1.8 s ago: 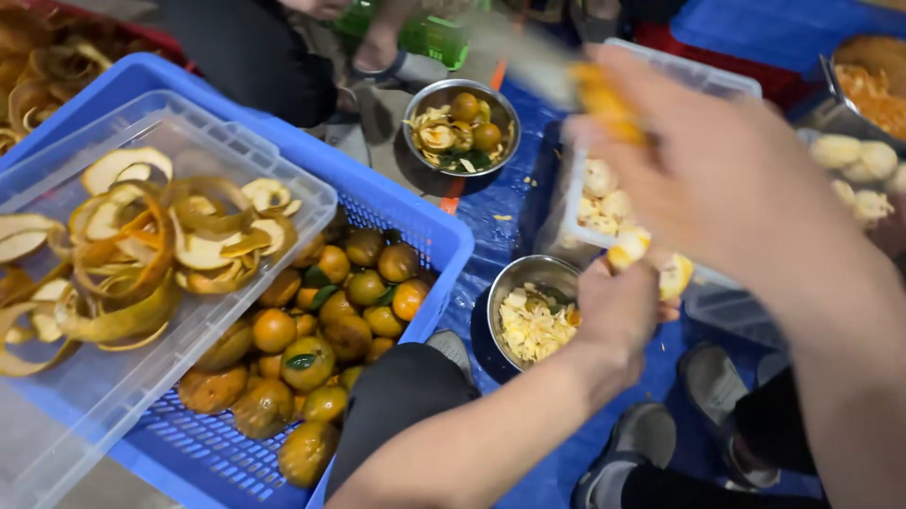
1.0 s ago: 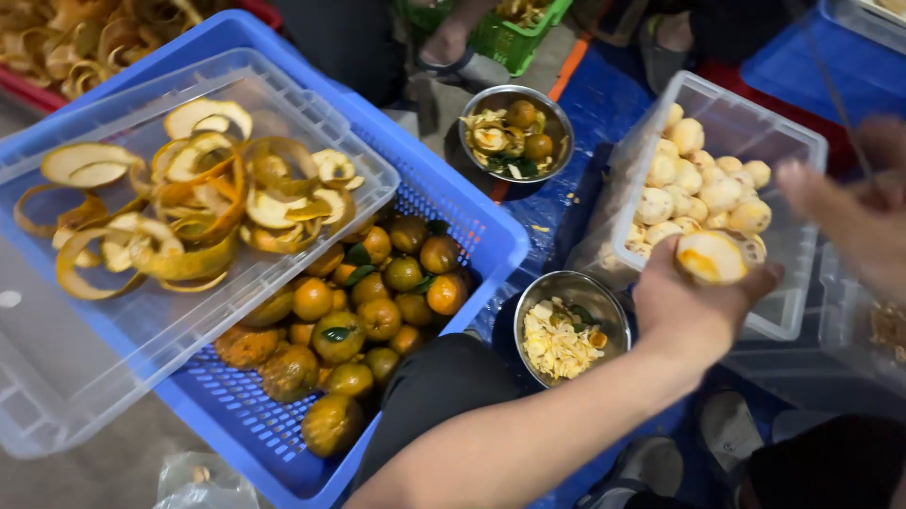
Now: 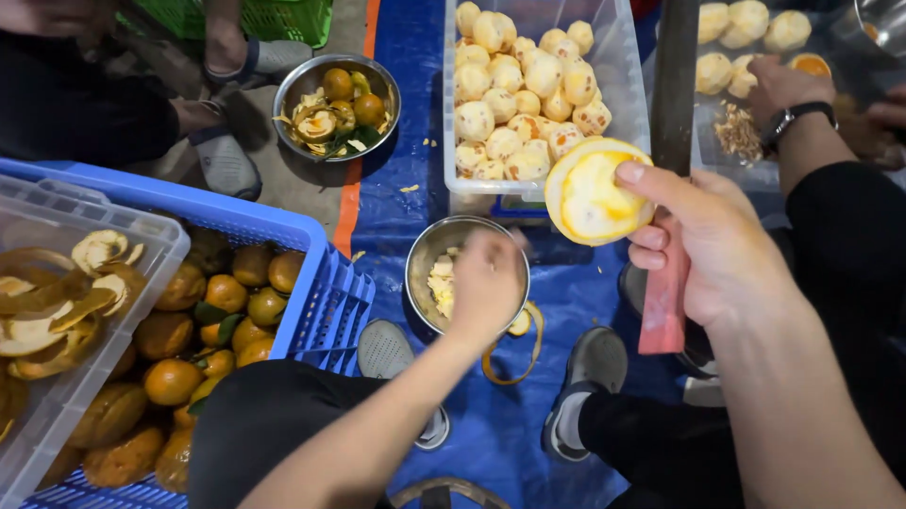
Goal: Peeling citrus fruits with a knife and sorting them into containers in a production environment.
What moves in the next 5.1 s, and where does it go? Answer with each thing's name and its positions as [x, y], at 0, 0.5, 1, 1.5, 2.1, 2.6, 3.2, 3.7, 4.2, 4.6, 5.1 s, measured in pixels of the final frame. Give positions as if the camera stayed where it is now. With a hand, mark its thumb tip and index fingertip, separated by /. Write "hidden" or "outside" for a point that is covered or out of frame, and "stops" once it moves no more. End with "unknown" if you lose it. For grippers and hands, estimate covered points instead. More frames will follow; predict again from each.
knife with pink handle: [671, 141] [745, 160] [774, 145] [715, 140] [696, 164] [707, 126] [651, 252] [556, 263] [487, 271] [479, 271] [467, 269]
partly peeled orange: [600, 191] [659, 171] [682, 159] [623, 189] [607, 210] [564, 206] [501, 197] [466, 217] [461, 219] [456, 223] [465, 226]
long thin strip of orange peel: [514, 346] [514, 346] [524, 342] outside outside hidden hidden hidden hidden hidden hidden
left hand: [525, 254]/[518, 268] [534, 412]/[520, 395] [531, 354]/[518, 337] outside [72, 503]/[36, 493] [487, 243]/[530, 230] [464, 193]/[499, 165] [421, 189]/[488, 204] [425, 185]/[471, 225] [436, 199]/[456, 222] [463, 213]/[484, 226]
right hand: [619, 170]/[636, 187] [679, 153]/[685, 170] [708, 133]/[715, 149] [642, 159]/[673, 178] [622, 190]/[643, 179] [542, 246]/[653, 126] [544, 263]/[706, 97] [638, 232]/[643, 133] [507, 311]/[510, 209] [496, 312]/[509, 213] [493, 314]/[513, 213]

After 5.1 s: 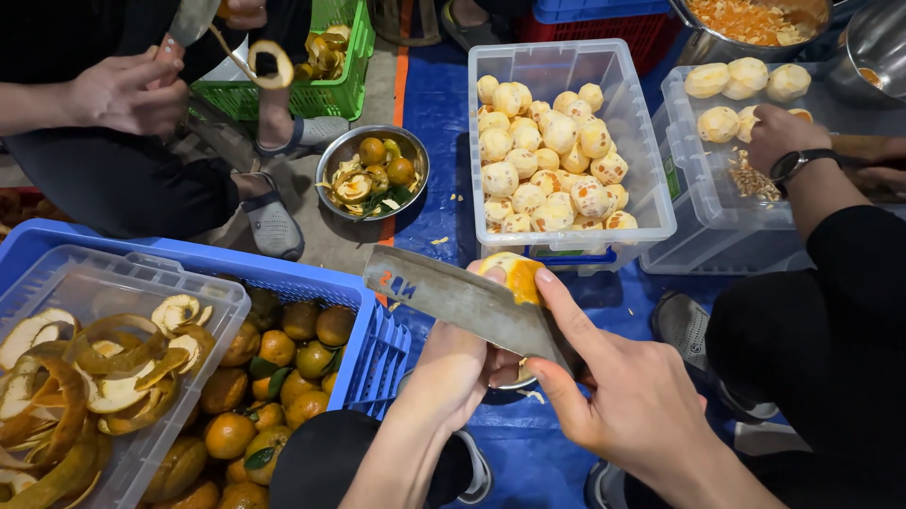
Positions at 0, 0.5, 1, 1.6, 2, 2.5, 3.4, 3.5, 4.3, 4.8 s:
knife with pink handle: [512, 324] [528, 308] [534, 286] [525, 302] [517, 306] [518, 295] [559, 287] [553, 284] [536, 281] [534, 272]
partly peeled orange: [510, 286] [513, 290] [533, 304] [521, 293] [513, 297] [502, 290] [504, 287] [500, 283] [518, 294] [516, 302]
left hand: [508, 275]/[526, 285] [508, 287]/[523, 269] [536, 330]/[534, 277] [498, 295]/[516, 263] [494, 288]/[501, 256] [507, 303]/[499, 264] [506, 289]/[487, 246] [504, 287]/[482, 245] [526, 307]/[503, 259] [495, 295]/[502, 253]
right hand: [539, 363]/[551, 273] [560, 357]/[568, 269] [579, 349]/[579, 258] [559, 355]/[556, 269] [552, 360]/[551, 270] [553, 344]/[555, 261] [584, 303]/[543, 262] [583, 311]/[547, 262] [561, 324]/[555, 257] [564, 323]/[556, 256]

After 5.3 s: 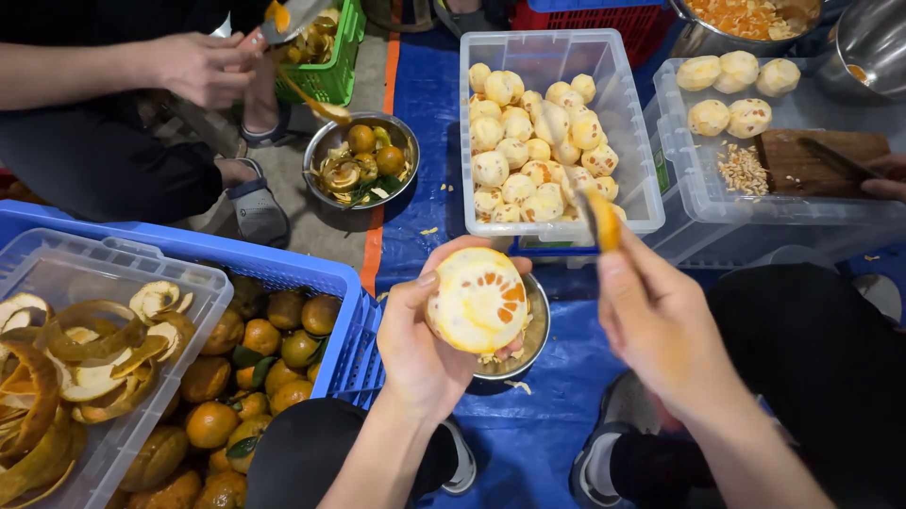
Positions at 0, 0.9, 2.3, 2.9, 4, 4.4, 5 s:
knife with pink handle: [583, 212] [588, 244] [590, 233] [608, 263] [530, 280] stops
partly peeled orange: [477, 298] [479, 309] [497, 257] [528, 254] [485, 248] [485, 248] [491, 259]
round end slice of orange peel: [604, 222] [522, 239] [33, 334] stops
left hand: [435, 277]/[488, 248] [450, 279]/[498, 250] [483, 257]/[495, 228] [553, 285]/[512, 216] [490, 260]/[487, 233] [495, 265]/[475, 222] [485, 270]/[489, 218]
right hand: [605, 261]/[604, 239] [571, 279]/[604, 193] [586, 271]/[583, 220] [564, 274]/[568, 244] [546, 309]/[563, 237] [544, 317]/[562, 237] [551, 325]/[556, 241]

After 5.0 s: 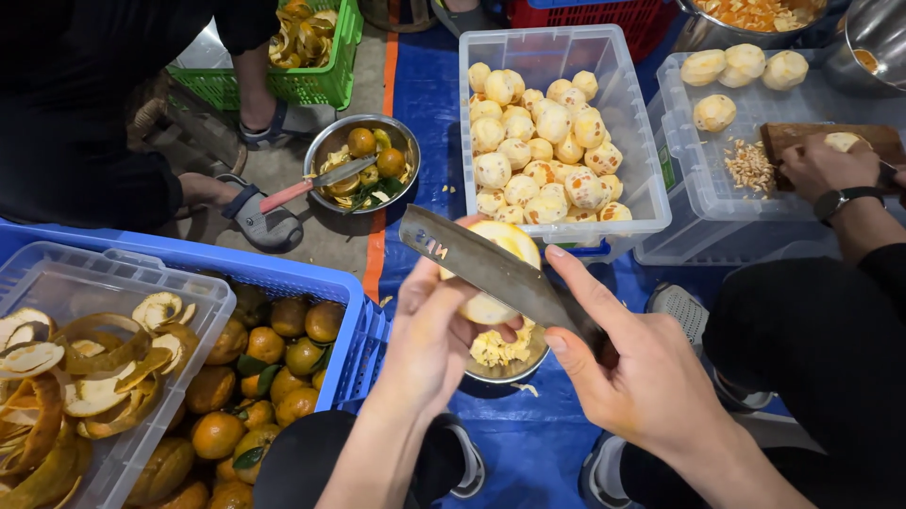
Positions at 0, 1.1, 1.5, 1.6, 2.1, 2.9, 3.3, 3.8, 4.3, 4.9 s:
knife with pink handle: [535, 297] [556, 249] [560, 263] [560, 260] [536, 284] [526, 307] [518, 319] [537, 278] [583, 287] [572, 286]
partly peeled orange: [491, 271] [494, 273] [483, 278] [479, 275] [482, 275] [505, 296] [509, 307] [502, 317] [496, 284] [475, 279]
left hand: [486, 284]/[489, 228] [486, 283]/[485, 231] [479, 276]/[498, 259] [477, 270]/[498, 257] [487, 266]/[490, 256] [512, 311]/[508, 306] [514, 326]/[510, 290] [524, 334]/[520, 287] [499, 277]/[511, 272] [465, 266]/[498, 266]
right hand: [555, 338]/[558, 251] [581, 295]/[561, 266] [587, 303]/[562, 269] [587, 303]/[562, 268] [567, 330]/[570, 248] [551, 353]/[568, 263] [560, 365]/[563, 281] [594, 339]/[556, 280] [619, 288]/[592, 340] [586, 289]/[550, 271]

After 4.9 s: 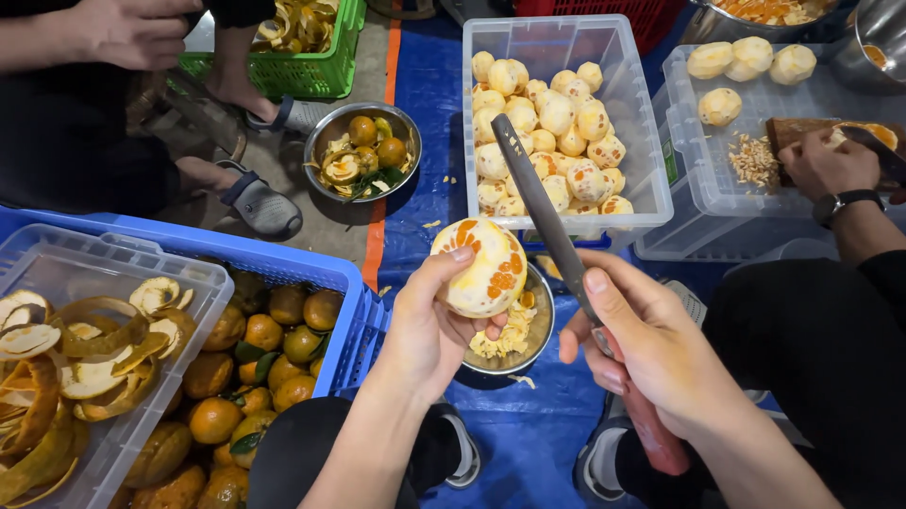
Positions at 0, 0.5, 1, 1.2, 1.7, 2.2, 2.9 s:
knife with pink handle: [576, 276] [567, 255] [532, 284] [526, 282] [588, 231] [592, 264] [553, 295]
partly peeled orange: [478, 266] [479, 258] [495, 264] [503, 271] [500, 266] [505, 263] [513, 275]
left hand: [468, 253]/[501, 254] [491, 254]/[485, 231] [497, 270]/[502, 251] [512, 280]/[515, 266] [524, 294]/[500, 242] [524, 299]/[495, 227] [511, 283]/[510, 250]
right hand: [590, 278]/[554, 260] [599, 288]/[591, 217] [561, 330]/[572, 245] [562, 331]/[572, 249] [617, 286]/[602, 234] [615, 280]/[563, 275] [587, 339]/[588, 253]

